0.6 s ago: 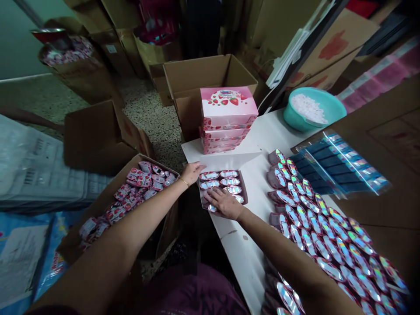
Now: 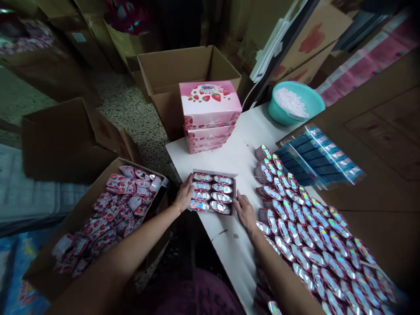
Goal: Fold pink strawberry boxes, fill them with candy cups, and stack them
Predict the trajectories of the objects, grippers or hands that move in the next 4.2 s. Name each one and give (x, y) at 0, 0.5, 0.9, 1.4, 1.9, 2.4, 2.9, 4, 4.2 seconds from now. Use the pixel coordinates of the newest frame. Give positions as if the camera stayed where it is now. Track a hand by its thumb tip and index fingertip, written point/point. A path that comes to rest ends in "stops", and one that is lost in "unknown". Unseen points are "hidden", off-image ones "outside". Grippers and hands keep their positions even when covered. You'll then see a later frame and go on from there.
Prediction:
left hand: (193, 186)/(192, 175) (195, 182)/(197, 177) (195, 180)/(201, 176) (199, 221)/(207, 191) (201, 211)/(208, 191) (194, 206)/(190, 204) (191, 209)/(187, 209) (191, 211)/(187, 209) (200, 213)/(201, 191)
right hand: (235, 198)/(232, 189) (232, 191)/(228, 187) (234, 186)/(224, 179) (214, 226)/(214, 192) (219, 214)/(215, 194) (236, 214)/(237, 215) (236, 216)/(234, 219) (234, 220)/(237, 214) (221, 219)/(219, 203)

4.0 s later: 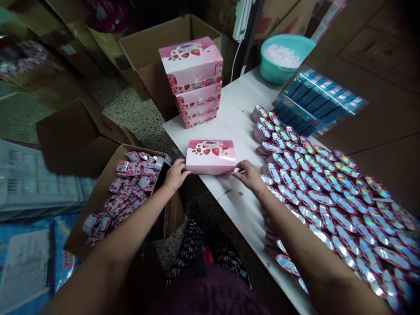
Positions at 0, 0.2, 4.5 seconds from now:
pink strawberry box: (211, 157) (211, 156) (183, 27)
left hand: (191, 172)/(187, 171) (199, 173)/(196, 150) (260, 170)/(254, 143)
right hand: (232, 172)/(235, 168) (219, 173)/(214, 156) (328, 180)/(314, 169)

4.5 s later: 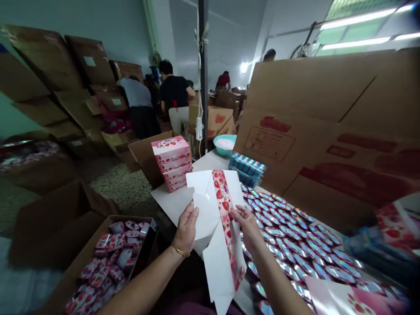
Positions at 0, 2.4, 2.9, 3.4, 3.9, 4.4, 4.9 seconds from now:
pink strawberry box: (217, 226) (168, 193) (168, 178) (185, 179) (192, 205) (195, 210) (193, 211)
left hand: (198, 208)/(200, 198) (157, 207)/(159, 194) (136, 194)/(136, 196) (169, 195)/(170, 186) (179, 219)/(180, 211) (184, 224)/(186, 208) (194, 230)/(198, 214)

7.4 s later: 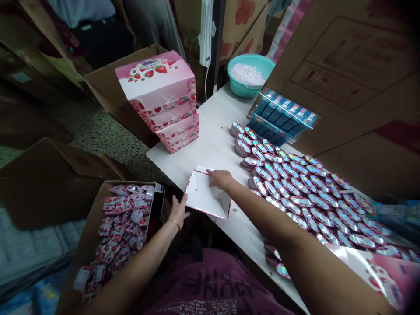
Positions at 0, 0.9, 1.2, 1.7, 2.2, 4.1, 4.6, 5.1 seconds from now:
pink strawberry box: (209, 193) (211, 201) (211, 198) (212, 197) (209, 190) (201, 185) (199, 186) (201, 179)
pair of foil-lidded candy cups: hidden hidden hidden hidden hidden (254, 191) (241, 188) (207, 173)
right hand: (210, 186)/(207, 171) (209, 197)/(212, 185) (205, 187)/(211, 172) (204, 185)/(207, 164) (206, 180)/(201, 160) (246, 200)/(260, 181) (238, 193)/(241, 174) (211, 183)/(206, 169)

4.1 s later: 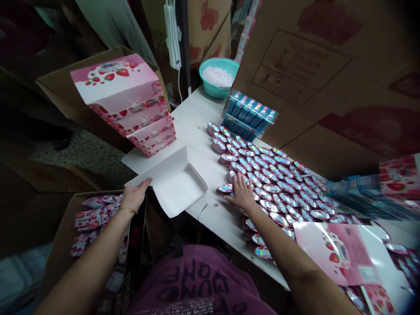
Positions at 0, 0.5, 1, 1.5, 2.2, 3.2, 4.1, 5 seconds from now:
pink strawberry box: (177, 186) (175, 187) (176, 180) (179, 176) (176, 178) (177, 171) (175, 172) (175, 177)
pair of foil-lidded candy cups: (230, 185) (217, 184) (186, 173) (182, 165) stops
pair of foil-lidded candy cups: hidden hidden (215, 139) (214, 138) (198, 168) (193, 174) (190, 176) (190, 176)
pair of foil-lidded candy cups: hidden hidden hidden hidden (214, 130) (214, 130) (201, 144) (165, 178)
left hand: (151, 179)/(151, 178) (152, 173)/(153, 174) (153, 170)/(154, 173) (154, 167)/(157, 168) (153, 165)/(155, 169) (152, 164)/(154, 168) (150, 162)/(152, 161) (145, 173)/(143, 171)
right hand: (224, 195)/(235, 175) (215, 189)/(216, 171) (190, 182)/(183, 169) (211, 147)/(211, 134) (202, 179)/(192, 159) (199, 167)/(190, 158) (200, 149)/(198, 130) (197, 163)/(199, 148)

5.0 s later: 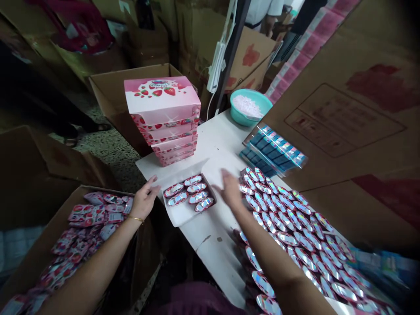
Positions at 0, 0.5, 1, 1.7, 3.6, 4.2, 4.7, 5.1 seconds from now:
pink strawberry box: (188, 198) (190, 197) (190, 198) (189, 197) (193, 200) (191, 207) (190, 197) (194, 192)
pair of foil-lidded candy cups: (245, 185) (229, 187) (226, 188) (176, 216) hidden hidden hidden hidden
left hand: (160, 187)/(157, 183) (176, 204)/(159, 189) (174, 204)/(161, 189) (167, 206)/(161, 195) (172, 189)/(174, 184) (183, 226)/(185, 197) (184, 217)/(187, 198) (180, 213)/(173, 202)
right hand: (212, 188)/(219, 173) (232, 195)/(228, 178) (225, 192)/(225, 176) (179, 226)/(169, 208) unknown

